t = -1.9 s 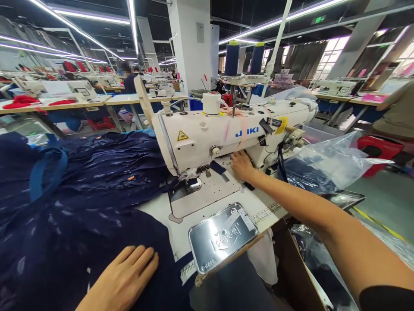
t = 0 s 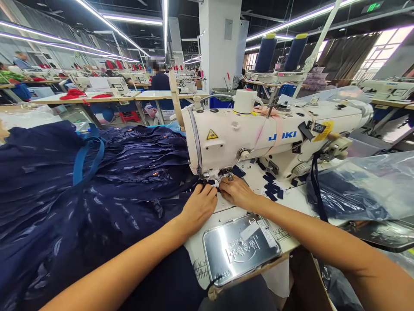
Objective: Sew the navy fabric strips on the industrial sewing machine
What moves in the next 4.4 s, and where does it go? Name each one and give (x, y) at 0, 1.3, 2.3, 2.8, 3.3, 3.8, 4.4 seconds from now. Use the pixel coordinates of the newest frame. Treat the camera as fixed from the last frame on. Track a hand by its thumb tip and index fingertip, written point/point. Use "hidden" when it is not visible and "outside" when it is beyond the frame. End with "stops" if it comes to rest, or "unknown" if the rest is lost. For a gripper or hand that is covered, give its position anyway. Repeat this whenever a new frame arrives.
navy fabric garment panel: (180, 214) (173, 216) (179, 207) (178, 205) (180, 199) (179, 200) (177, 195)
small navy fabric tab: (219, 189) (208, 196) (207, 188) stops
left hand: (210, 200)/(210, 205) (202, 216)/(208, 211) (206, 206)/(210, 203) (206, 202)/(210, 198) (206, 206)/(211, 199) (205, 207)/(211, 200) (193, 203)/(203, 202)
right hand: (222, 189)/(221, 193) (214, 201)/(209, 202) (219, 191)/(207, 190) (218, 189)/(207, 187) (219, 188)/(207, 186) (219, 188)/(207, 187) (213, 193)/(208, 192)

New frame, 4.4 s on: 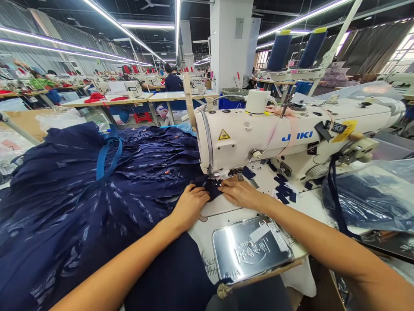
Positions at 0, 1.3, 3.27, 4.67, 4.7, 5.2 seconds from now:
navy fabric garment panel: (188, 192) (186, 191) (184, 180) stops
left hand: (203, 201)/(212, 200) (202, 202)/(214, 195) (200, 186)/(207, 182) (201, 183)/(207, 181) stops
right hand: (223, 192)/(218, 191) (223, 196)/(216, 196) (222, 184)/(222, 187) (220, 183)/(218, 185) stops

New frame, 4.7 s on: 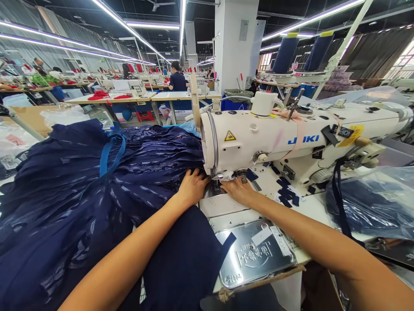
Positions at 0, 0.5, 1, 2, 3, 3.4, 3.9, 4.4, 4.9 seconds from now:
navy fabric garment panel: (184, 255) (184, 255) (187, 256) (191, 259) (186, 212) (183, 219) (185, 217) (187, 209) (189, 205)
small navy fabric tab: hidden hidden hidden (237, 192) (228, 191) (222, 194) (221, 195) (218, 194) (218, 187)
right hand: (222, 184)/(221, 186) (223, 182)/(221, 183) (274, 179)/(273, 181) (243, 194)/(237, 196) (230, 195)/(231, 196) (224, 192)/(224, 196) (224, 193)/(223, 197) (226, 200)/(220, 199) (230, 193)/(219, 191)

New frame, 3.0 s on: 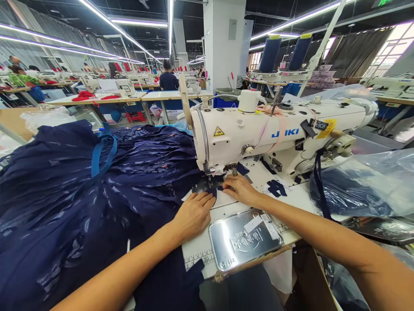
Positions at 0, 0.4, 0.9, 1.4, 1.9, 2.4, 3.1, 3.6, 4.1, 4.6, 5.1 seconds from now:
navy fabric garment panel: (181, 207) (180, 214) (182, 212) (183, 205) (184, 201) (186, 199) (183, 191) (183, 191) (182, 190) (183, 186) (181, 184)
small navy fabric tab: (221, 186) (215, 189) (215, 190) (211, 190) (212, 183) (212, 182) (213, 181) (212, 186) (212, 185) stops
left hand: (208, 210)/(216, 201) (203, 213)/(216, 203) (206, 209)/(214, 205) (204, 212)/(209, 208) (211, 203)/(214, 202) (212, 199)/(214, 198) (203, 197)/(210, 197) (204, 197)/(212, 192) (200, 198)/(211, 193) (199, 197)/(210, 192) (197, 193)/(209, 189)
right hand: (223, 190)/(224, 191) (218, 187)/(217, 192) (217, 188)/(216, 192) (219, 195)/(213, 194) (223, 188)/(213, 187) (224, 185)/(213, 184) (220, 188)/(213, 185) (219, 191)/(213, 193) stops

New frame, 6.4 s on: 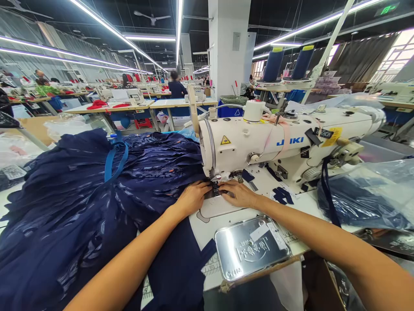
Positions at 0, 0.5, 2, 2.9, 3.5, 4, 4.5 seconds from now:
left hand: (201, 193)/(213, 189) (194, 174)/(200, 172) (199, 142)/(200, 145) (165, 133)/(169, 127) (196, 182)/(198, 181) (212, 192)/(214, 193) (206, 144)/(216, 151)
right hand: (223, 195)/(217, 192) (223, 192)/(219, 195) (221, 194)/(217, 194) (222, 192)/(218, 193) (219, 201)/(223, 205) (215, 209)/(213, 208) (215, 205)/(212, 204)

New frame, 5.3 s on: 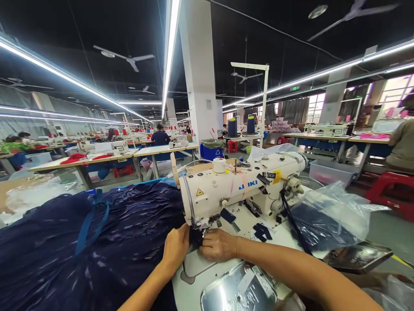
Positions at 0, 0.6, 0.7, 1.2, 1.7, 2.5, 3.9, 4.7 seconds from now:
left hand: (187, 226)/(192, 233) (193, 255)/(201, 262) (191, 272)/(199, 276) (202, 274)/(203, 280) (217, 262)/(217, 240) (197, 238)/(201, 238) (202, 238)/(203, 237) (221, 275)/(225, 274)
right hand: (201, 255)/(205, 254) (202, 252)/(207, 251) (203, 254)/(208, 252) (202, 243)/(204, 246) (207, 256)/(209, 261) (207, 230)/(203, 236) (210, 240)/(209, 244) (203, 232)/(207, 236)

